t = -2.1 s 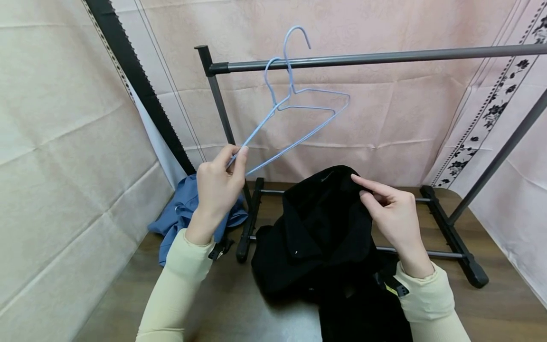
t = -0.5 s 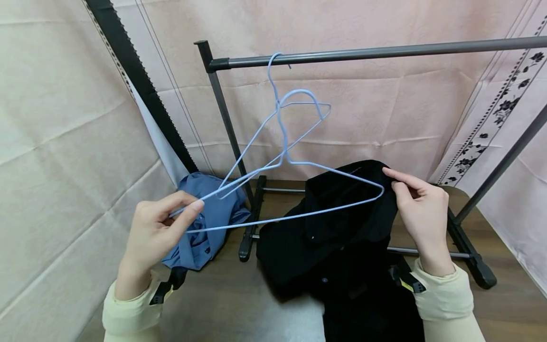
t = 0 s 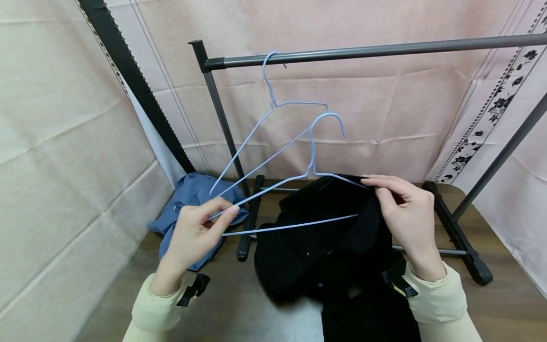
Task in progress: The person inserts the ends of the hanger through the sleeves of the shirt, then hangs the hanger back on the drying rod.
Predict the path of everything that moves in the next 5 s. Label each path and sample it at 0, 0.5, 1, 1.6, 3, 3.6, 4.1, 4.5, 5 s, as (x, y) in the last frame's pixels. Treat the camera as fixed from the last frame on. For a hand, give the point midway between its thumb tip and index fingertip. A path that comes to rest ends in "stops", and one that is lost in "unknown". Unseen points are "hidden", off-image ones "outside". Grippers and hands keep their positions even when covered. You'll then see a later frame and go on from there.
light blue wire hanger: (311, 175) (339, 190) (335, 186) (337, 190) (369, 198) (387, 193) (390, 195) stops
left hand: (234, 215) (262, 224) (261, 223) (263, 224) (255, 208) (281, 209) (306, 221) (299, 227) (283, 221)
right hand: (370, 182) (350, 193) (370, 180) (359, 197) (349, 204) (365, 192) (368, 193) (368, 190) (374, 189)

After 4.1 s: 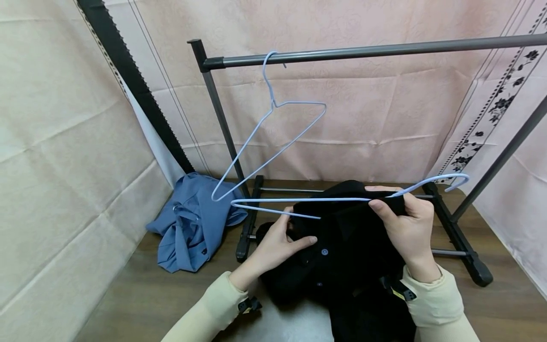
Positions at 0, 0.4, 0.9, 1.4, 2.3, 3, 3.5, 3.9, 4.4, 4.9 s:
light blue wire hanger: (391, 197) (392, 195) (394, 194) (396, 199) (381, 204) (375, 203) (363, 207) (364, 208) (363, 212) (345, 205)
left hand: (306, 222) (299, 228) (283, 222) (266, 212) (253, 211) (285, 228) (311, 226) (309, 212) (291, 224) (274, 223)
right hand: (369, 194) (369, 192) (375, 191) (378, 196) (365, 193) (364, 190) (352, 193) (354, 192) (351, 198) (356, 201)

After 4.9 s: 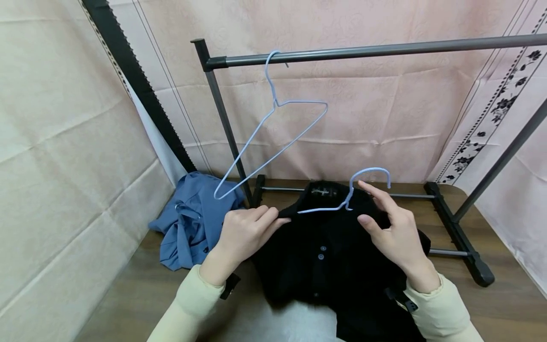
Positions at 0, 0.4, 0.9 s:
light blue wire hanger: (346, 204) (329, 197) (323, 196)
left hand: (276, 222) (263, 216) (257, 218)
right hand: (358, 200) (369, 217) (382, 214)

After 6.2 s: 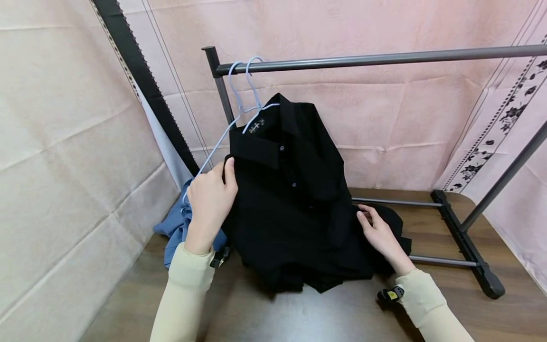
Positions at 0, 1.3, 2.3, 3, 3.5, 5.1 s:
light blue wire hanger: (260, 109) (293, 114) (299, 115) stops
black button-up shirt: (292, 204) (309, 209) (300, 209) stops
blue button-up shirt: (179, 226) (179, 226) (179, 226) (179, 226) (201, 225) (244, 279)
left hand: (226, 174) (272, 180) (192, 164) (160, 168) (197, 189) (229, 245)
right hand: (357, 207) (351, 217) (333, 190) (248, 229) (217, 237) (238, 249)

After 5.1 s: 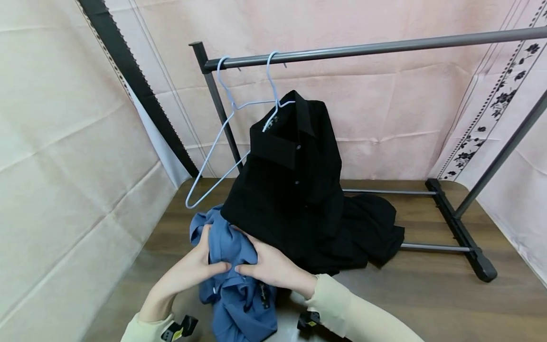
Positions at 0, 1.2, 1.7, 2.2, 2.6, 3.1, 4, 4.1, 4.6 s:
blue button-up shirt: (234, 271) (189, 232) (286, 236) (326, 248) (320, 238) (323, 227) (325, 226) (328, 225) (339, 224)
right hand: (233, 244) (222, 290) unknown

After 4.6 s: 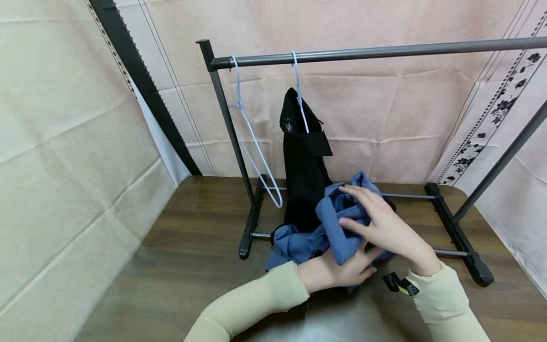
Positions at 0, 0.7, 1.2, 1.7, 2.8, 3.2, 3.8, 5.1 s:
black button-up shirt: (305, 181) (305, 181) (305, 181) (302, 188) (284, 190) stops
blue button-up shirt: (340, 224) (363, 230) (371, 253) (365, 261) (359, 268) (359, 274) (352, 254) (365, 154)
left hand: (382, 257) (389, 287) (350, 226) (294, 205) (335, 240) (343, 255) (311, 213) (246, 113)
right hand: (341, 204) (378, 235) (386, 238) (398, 246) (375, 235) (368, 244) (381, 223) (486, 109)

